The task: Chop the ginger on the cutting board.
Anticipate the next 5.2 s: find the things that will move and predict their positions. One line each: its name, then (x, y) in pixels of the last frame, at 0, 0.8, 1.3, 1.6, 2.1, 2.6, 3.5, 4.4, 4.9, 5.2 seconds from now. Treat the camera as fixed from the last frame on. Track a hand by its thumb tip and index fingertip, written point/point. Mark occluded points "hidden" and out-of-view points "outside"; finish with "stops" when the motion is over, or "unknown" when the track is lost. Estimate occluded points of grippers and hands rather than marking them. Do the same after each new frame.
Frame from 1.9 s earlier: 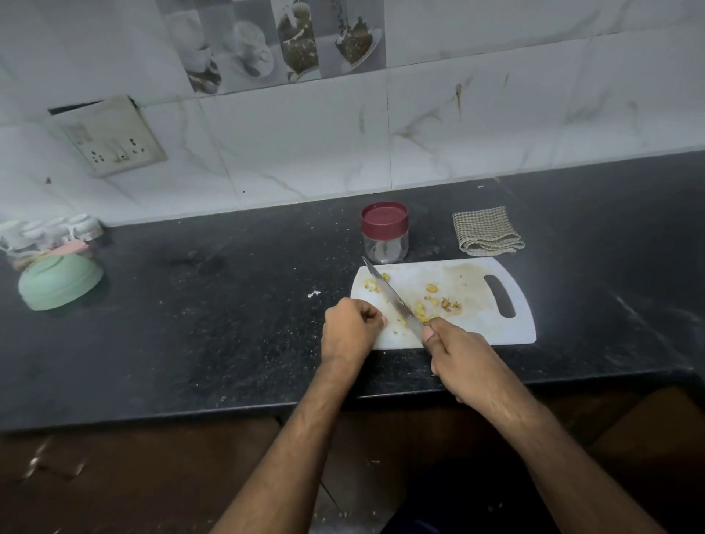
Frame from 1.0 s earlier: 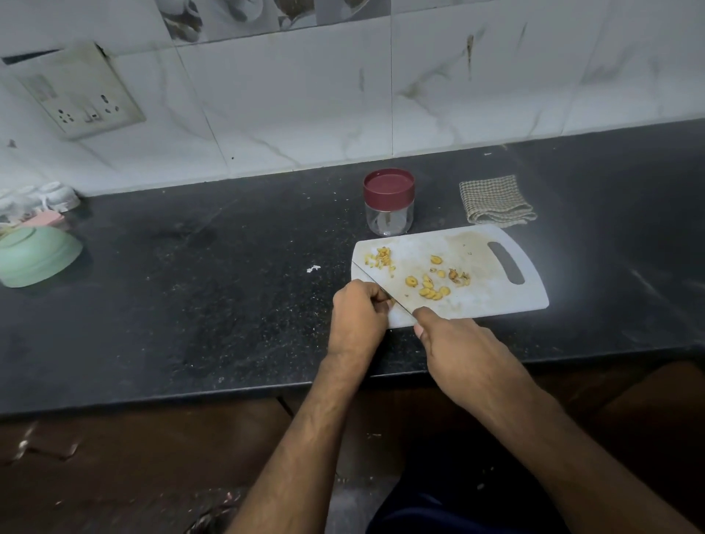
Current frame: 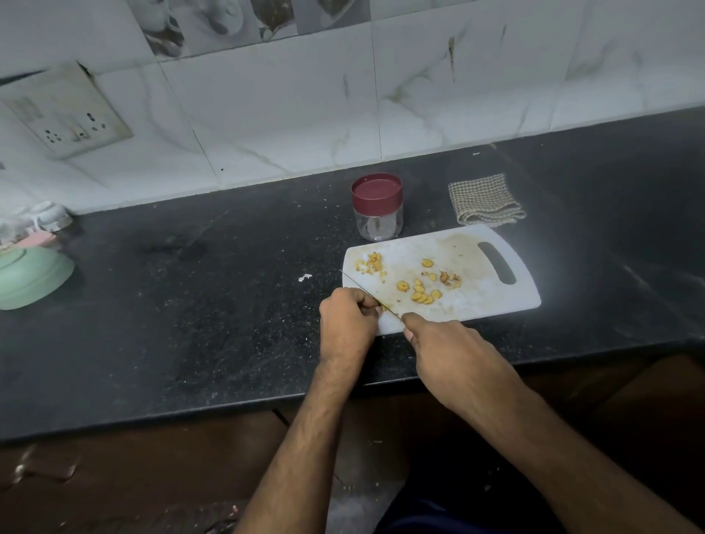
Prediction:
steel kitchen knife: (383, 306) (380, 303) (379, 306) (378, 307) (387, 297) (392, 291) (427, 257) (418, 263) (398, 298) (397, 302)
yellow ginger slice: (402, 286) (402, 286) (402, 286) (402, 286) (402, 286) (402, 286) (402, 286) (396, 299) (392, 306) (391, 305)
left hand: (375, 307)/(379, 313) (369, 308)/(375, 312) (371, 308)/(375, 313) (370, 308)/(374, 313) (373, 309)/(373, 313) (399, 309)/(373, 289) (378, 260)/(381, 249) (396, 287)/(399, 284) (396, 307)/(389, 300) (392, 306)/(387, 302)
right hand: (423, 337)/(409, 333) (415, 336)/(405, 336) (410, 340)/(401, 339) (407, 337)/(402, 341) (410, 317)/(405, 312) (414, 321)/(414, 303) (444, 290)/(445, 273) (440, 291)/(437, 278) (424, 318)/(417, 316) (422, 320)/(419, 327)

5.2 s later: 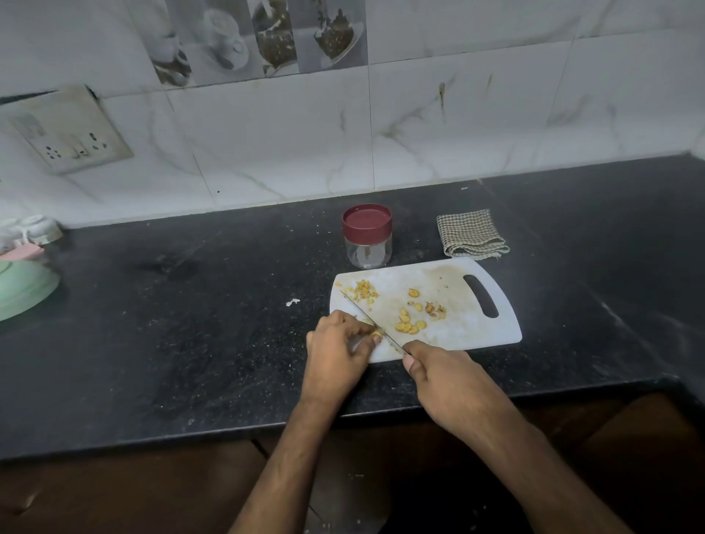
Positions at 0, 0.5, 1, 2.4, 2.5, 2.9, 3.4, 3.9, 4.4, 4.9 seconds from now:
steel kitchen knife: (382, 331) (380, 335) (373, 328) stops
left hand: (379, 335)/(373, 330) (374, 337)/(374, 336) (373, 337)/(371, 339) (370, 337)/(367, 342) (371, 337)/(367, 343) (371, 336)/(367, 342) (366, 335)/(364, 341) stops
right hand: (406, 351)/(403, 357) (408, 359)/(405, 361) (398, 351)/(395, 357) (402, 363)/(395, 365) (399, 363)/(390, 363) (398, 357)/(393, 360) (395, 351)/(388, 358) (396, 341)/(392, 354) (398, 358)/(390, 360) (396, 348)/(395, 362)

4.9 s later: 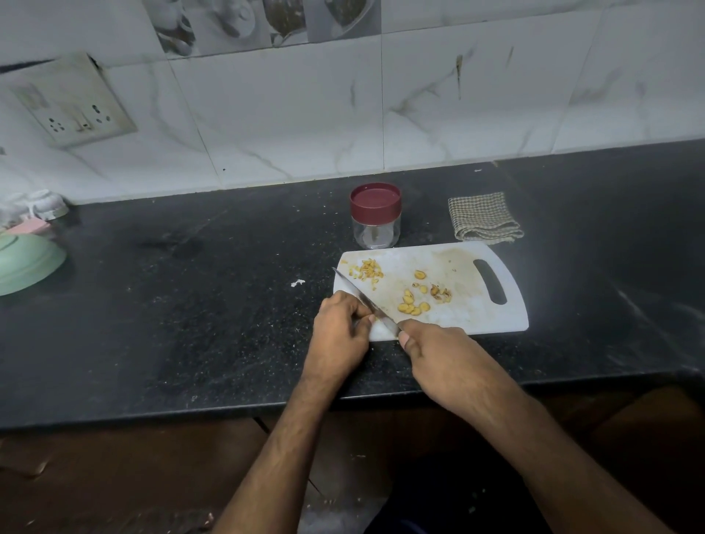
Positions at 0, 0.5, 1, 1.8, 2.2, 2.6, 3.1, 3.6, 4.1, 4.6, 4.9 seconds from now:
steel kitchen knife: (378, 312) (373, 309) (393, 306) (390, 305) (386, 314) (404, 298) (393, 309) (386, 313) (381, 311) (383, 313) (386, 315)
left hand: (369, 317)/(367, 322) (368, 319)/(368, 324) (378, 312)/(376, 301) (381, 314)/(376, 314) (369, 309)/(368, 309) (390, 319)/(384, 320) (381, 318)/(377, 309) (380, 317)/(375, 314) stops
right hand: (403, 331)/(401, 345) (395, 326)/(391, 337) (415, 324)/(410, 334) (412, 326)/(408, 335) (410, 334)/(408, 348) (422, 317)/(420, 325) (411, 331)/(413, 344) (405, 337)/(406, 347) (417, 356)/(404, 348) (403, 337)/(403, 346) (405, 329)/(407, 346)

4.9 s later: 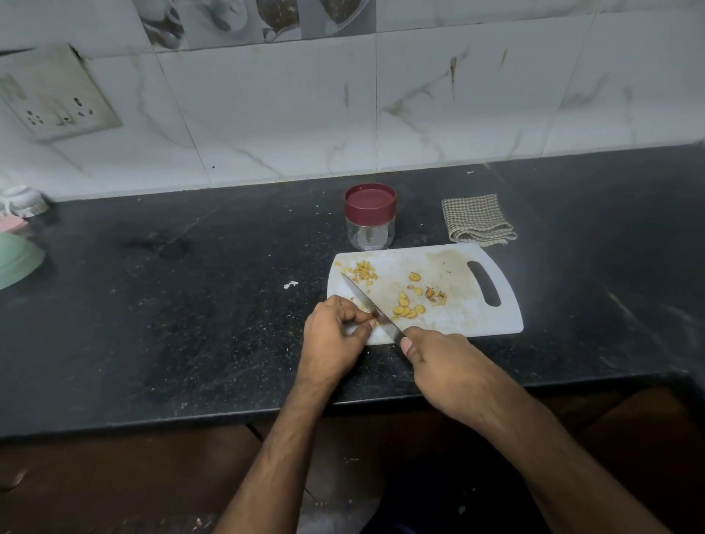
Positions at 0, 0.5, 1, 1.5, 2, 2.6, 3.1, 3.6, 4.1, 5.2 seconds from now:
steel kitchen knife: (382, 318) (384, 320) (379, 319) (394, 304) (393, 305) (414, 284) (418, 289) (412, 298) (385, 311) (378, 323)
yellow ginger slice: (377, 318) (375, 319) (373, 319) (376, 321) (386, 316) (371, 276) hidden hidden hidden hidden
yellow ginger slice: hidden hidden hidden hidden hidden hidden (402, 299) (375, 305) (369, 318) (369, 321)
left hand: (373, 320)/(372, 318) (371, 322)/(373, 317) (370, 322)/(371, 319) (369, 320)/(368, 314) (381, 317)/(378, 310) (358, 275)/(373, 273) (405, 304)/(397, 292) (374, 297)/(372, 307) (359, 312)/(365, 309) (368, 320)/(364, 329)
right hand: (402, 333)/(403, 350) (408, 337)/(409, 356) (411, 349)/(407, 357) (414, 321)/(412, 313) (416, 329)/(418, 320) (437, 312)/(434, 304) (437, 317)/(436, 308) (434, 326)/(429, 316) (411, 336)/(407, 347) (402, 347)/(402, 360)

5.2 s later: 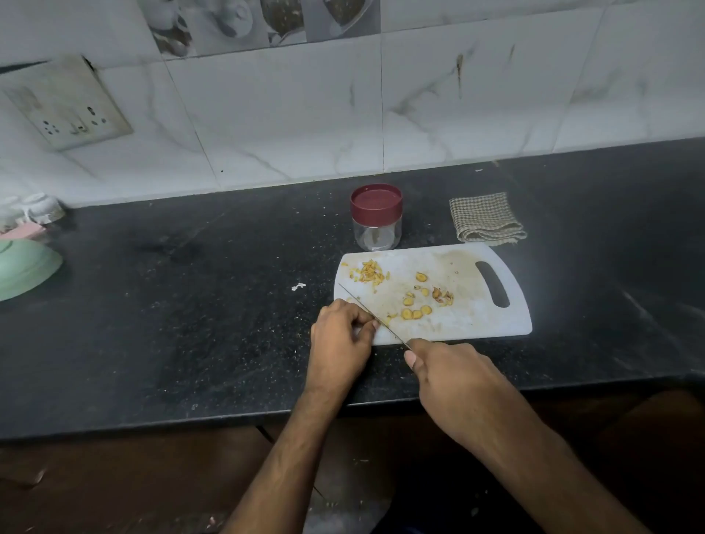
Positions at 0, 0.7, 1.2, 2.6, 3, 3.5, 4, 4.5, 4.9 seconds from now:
steel kitchen knife: (384, 325) (377, 322) (376, 324) (368, 317) (386, 304) (395, 313) (423, 293) (428, 298) (444, 290)
left hand: (375, 321)/(371, 330) (369, 323)/(372, 330) (368, 323)/(369, 329) (366, 325)/(366, 329) (369, 321)/(365, 309) (380, 323)/(376, 323) (375, 284)/(380, 288) (417, 272)/(416, 266) (381, 265)/(384, 263)
right hand: (409, 348)/(409, 362) (402, 343)/(402, 355) (400, 347)/(402, 362) (393, 343)/(392, 355) (410, 327)/(408, 323) (421, 338)/(422, 328) (436, 320)/(446, 291) (450, 326)/(447, 291) (464, 321)/(469, 283)

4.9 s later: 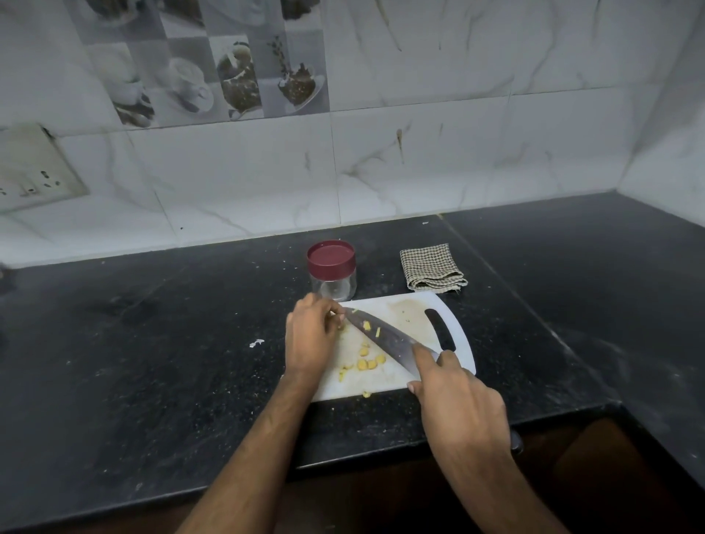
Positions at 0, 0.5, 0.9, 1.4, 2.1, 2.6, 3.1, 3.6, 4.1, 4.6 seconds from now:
steel kitchen knife: (392, 341) (377, 348) (386, 344) (386, 343) (382, 358) (386, 357) (392, 350) (388, 360) (394, 362) (399, 361)
left hand: (337, 317)/(340, 315) (345, 313)/(335, 304) (317, 314)/(332, 303) (336, 344)/(333, 337) (342, 369)/(345, 355) (347, 356)/(341, 359) (321, 335)/(334, 328) (377, 385)/(358, 396) (353, 377)/(356, 389) (335, 338)/(337, 334)
right hand: (411, 370)/(413, 334) (395, 373)/(400, 341) (407, 373)/(411, 341) (408, 377)/(414, 341) (404, 390)/(410, 356) (407, 389)/(413, 354) (415, 383)/(420, 351) (410, 393)/(418, 363) (417, 397)/(425, 366) (422, 395)/(429, 367)

